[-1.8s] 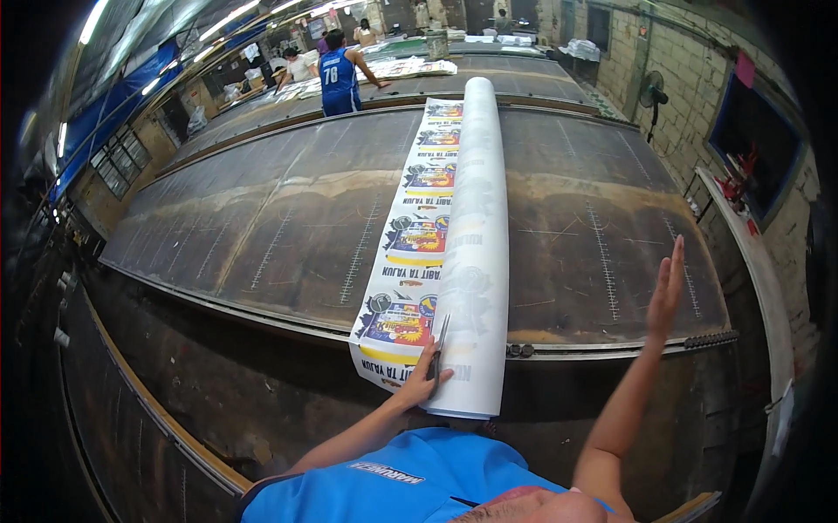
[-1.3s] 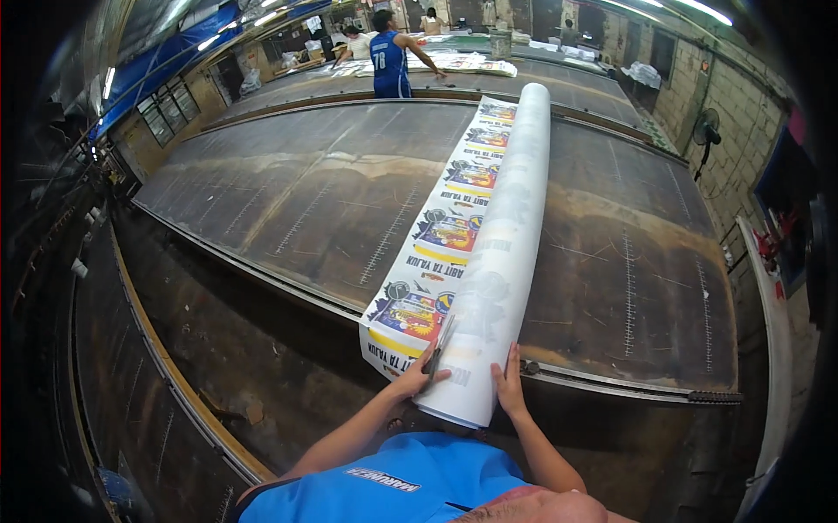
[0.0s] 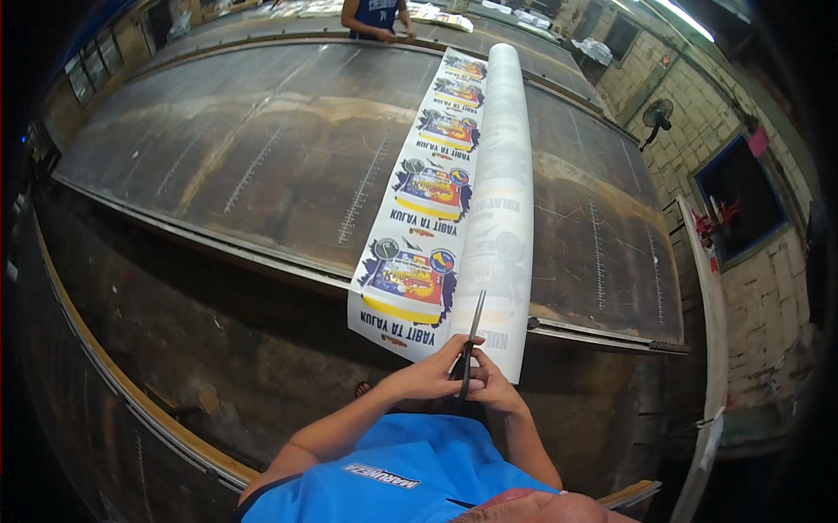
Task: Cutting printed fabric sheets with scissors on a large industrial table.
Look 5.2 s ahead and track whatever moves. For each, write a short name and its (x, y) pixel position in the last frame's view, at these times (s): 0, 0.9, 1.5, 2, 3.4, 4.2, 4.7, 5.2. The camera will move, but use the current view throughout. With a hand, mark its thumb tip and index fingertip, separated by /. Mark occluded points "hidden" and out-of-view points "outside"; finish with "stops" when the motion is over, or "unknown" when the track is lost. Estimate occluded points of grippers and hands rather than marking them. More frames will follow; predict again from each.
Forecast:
black-handled scissors: (470, 348) (517, 311) (506, 321) (414, 304) (301, 251) (168, 200) (140, 195) (135, 180)
roll of printed white fabric: (499, 209) (504, 206) (502, 201) (478, 196) (310, 182) (208, 153) (179, 144) (150, 148)
left hand: (476, 379)/(479, 341) (380, 347)/(379, 342) (368, 350)/(377, 356) (368, 352)/(377, 357) (278, 310)/(261, 306) (170, 268)/(155, 266) (125, 229)/(122, 222) (122, 213)/(117, 210)
right hand: (463, 393)/(457, 351) (495, 323)/(505, 301) (489, 326)/(497, 308) (422, 318)/(413, 292) (302, 250)/(295, 229) (174, 212)/(168, 196) (150, 199)/(145, 187) (135, 191)/(133, 178)

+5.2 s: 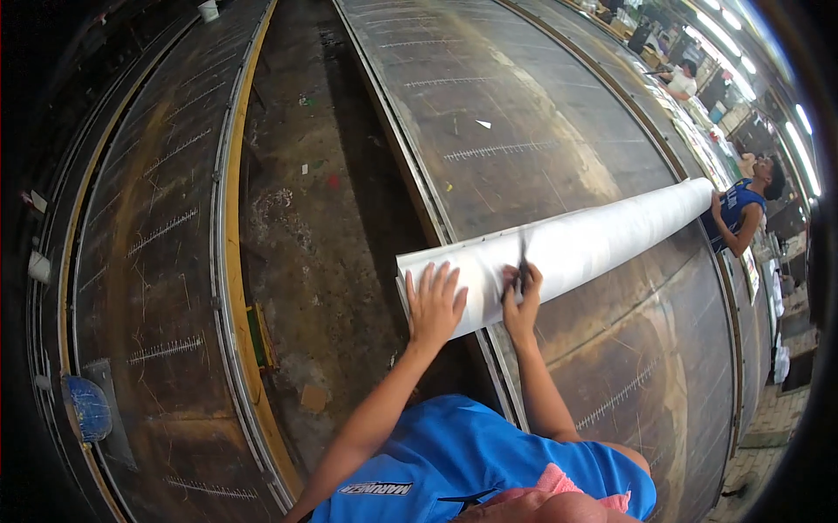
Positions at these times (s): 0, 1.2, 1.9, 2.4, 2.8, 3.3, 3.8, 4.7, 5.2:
black-handled scissors: (522, 268) (405, 102) (369, 48) (348, 31) (331, 11) (338, 12) (329, 6) (344, 52) (317, 63)
roll of printed white fabric: (576, 248) (454, 69) (417, 31) (422, 25) (411, 18) (393, 11) (383, 8) (391, 12) (391, 15)
left hand: (462, 293)/(454, 271) (366, 83)/(367, 83) (353, 62)/(352, 54) (332, 74)/(332, 65) (334, 54)/(331, 55) (328, 30)/(335, 37) (323, 25)/(325, 30) (358, 14)/(362, 23) (362, 15)/(367, 25)
right hand: (508, 284)/(522, 260) (398, 109)/(409, 92) (364, 54)/(371, 43) (350, 38)/(356, 31) (334, 18)/(337, 12) (341, 18)/(343, 10) (332, 12)/(333, 4) (339, 53)/(348, 52) (314, 60)/(317, 66)

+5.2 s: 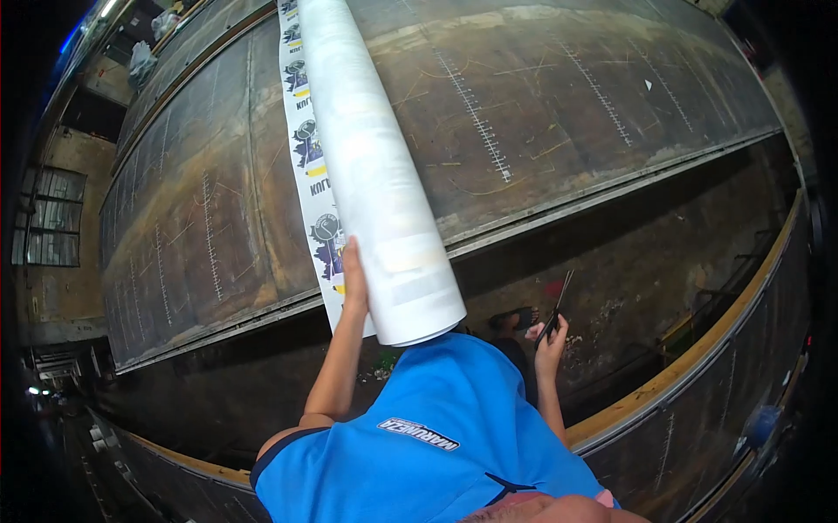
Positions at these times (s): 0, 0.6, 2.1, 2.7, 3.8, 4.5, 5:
black-handled scissors: (554, 314) (610, 312) (716, 219) (745, 199) (763, 201) (784, 181) (778, 200)
roll of printed white fabric: (367, 163) (507, 142) (686, 117) (718, 108) (744, 99) (739, 87) (768, 103)
left hand: (356, 240)/(361, 236) (559, 261)/(575, 236) (731, 173)/(729, 169) (733, 172)/(737, 167) (757, 158)/(758, 147) (779, 154)/(778, 152) (778, 159)/(777, 147)
right hand: (541, 325)/(555, 313) (596, 309)/(606, 304) (710, 214)/(709, 216) (742, 187)/(741, 195) (764, 201)/(761, 203) (781, 181)/(783, 182) (778, 200)/(779, 200)

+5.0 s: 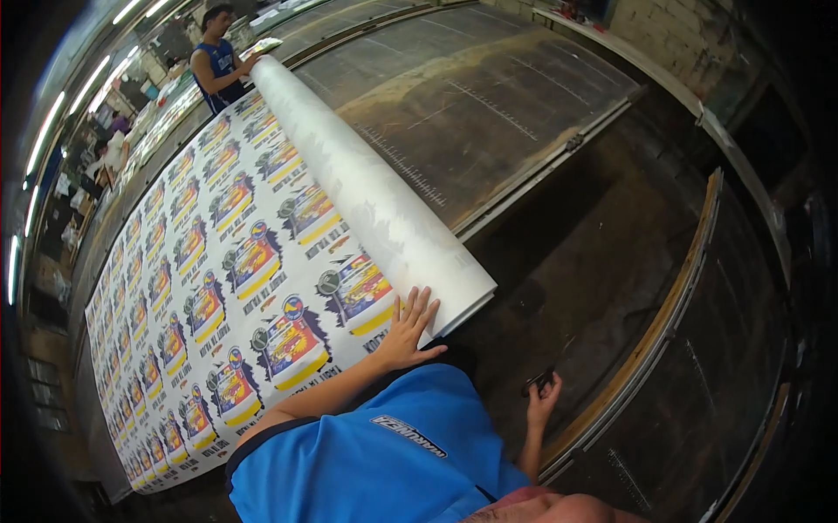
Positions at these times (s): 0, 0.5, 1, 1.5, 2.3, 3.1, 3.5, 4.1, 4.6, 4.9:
black-handled scissors: (538, 382) (611, 296) (626, 186) (586, 177) (622, 153) (592, 132) (590, 113) (454, 249) (280, 329) (235, 370)
roll of printed white fabric: (360, 190) (427, 137) (471, 108) (479, 103) (508, 87) (511, 84) (505, 80) (416, 33) stops
left hand: (446, 339)/(441, 298) (551, 246)/(548, 231) (609, 187)/(609, 178) (583, 179)/(577, 163) (625, 153)/(622, 150) (608, 162)/(593, 143) (598, 197)/(587, 178) (469, 357)/(462, 352) (426, 463)/(424, 462) (441, 473)/(443, 467)
right hand: (533, 385)/(553, 371) (604, 301)/(612, 297) (618, 193)/(625, 187) (587, 183)/(582, 180) (622, 155)/(619, 154) (592, 140)/(589, 136) (590, 126)/(585, 111) (470, 256)/(456, 246) (295, 335)/(285, 326) (245, 372)/(236, 366)

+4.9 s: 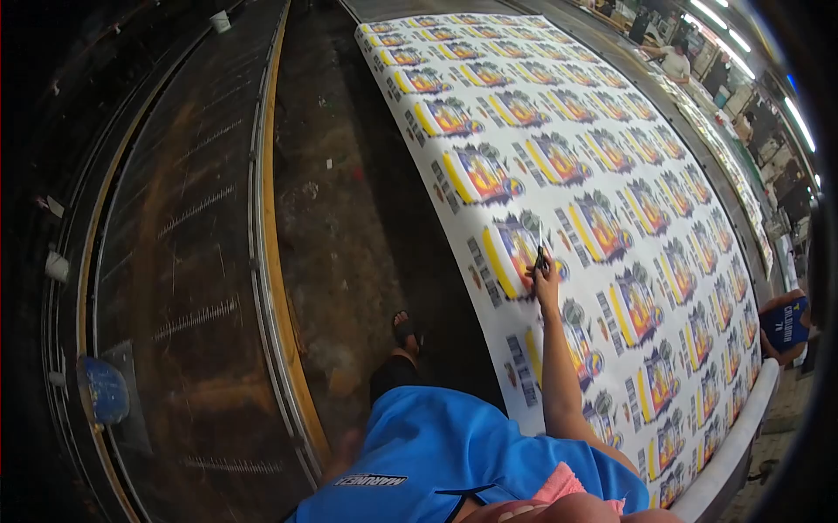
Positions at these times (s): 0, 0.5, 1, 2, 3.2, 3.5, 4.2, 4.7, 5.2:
black-handled scissors: (540, 255) (507, 208) (452, 127) (396, 61) (345, 39) (338, 33) (343, 35) (371, 37) (409, 35)
printed fabric strip: hidden hidden hidden hidden (443, 37) (437, 40) (422, 47) (422, 45) (415, 36)
left hand: (363, 422)/(368, 424) (329, 243)/(329, 246) (307, 206)/(309, 209) (339, 77)/(341, 79) (360, 36)/(362, 41) (360, 31)/(358, 36) (356, 31)/(354, 36) (354, 32)/(352, 36) (348, 26)/(345, 28)
right hand: (536, 269)/(542, 256) (505, 212)/(506, 213) (447, 128)/(455, 133) (393, 62)/(398, 63) (337, 38)/(345, 41) (332, 29)/(336, 37) (343, 32)/(350, 37) (371, 32)/(378, 38) (411, 30)/(419, 35)

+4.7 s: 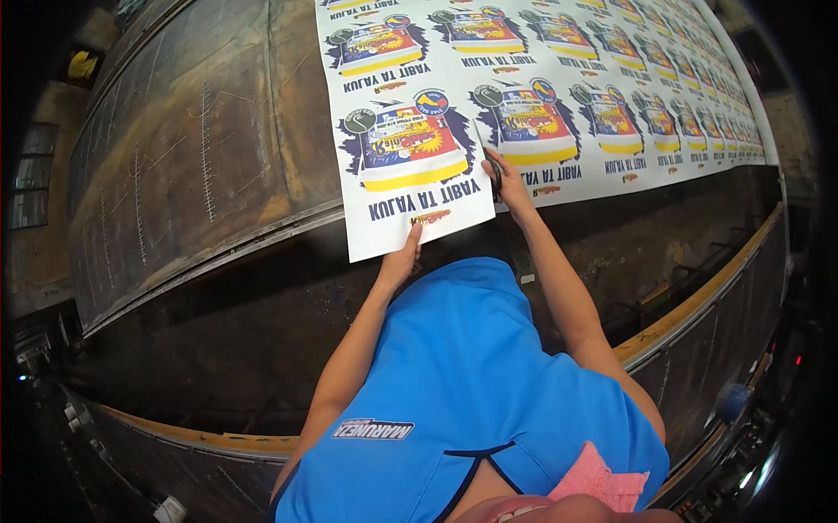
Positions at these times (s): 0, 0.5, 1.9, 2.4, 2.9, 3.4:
black-handled scissors: (491, 167) (467, 82) (443, 4) (570, 61) (621, 220) (601, 229)
printed fabric strip: (386, 85) (385, 84) (369, 37) (363, 52) stops
left hand: (418, 226)/(421, 234) (405, 245)/(409, 255) (414, 275)/(416, 278) (431, 265)/(424, 261) (501, 198)/(501, 193) (539, 195)/(534, 196)
right hand: (483, 163)/(483, 152) (456, 70)/(455, 65) (446, 1)/outside (565, 59)/(560, 50) (620, 225)/(616, 210) (605, 232)/(591, 231)

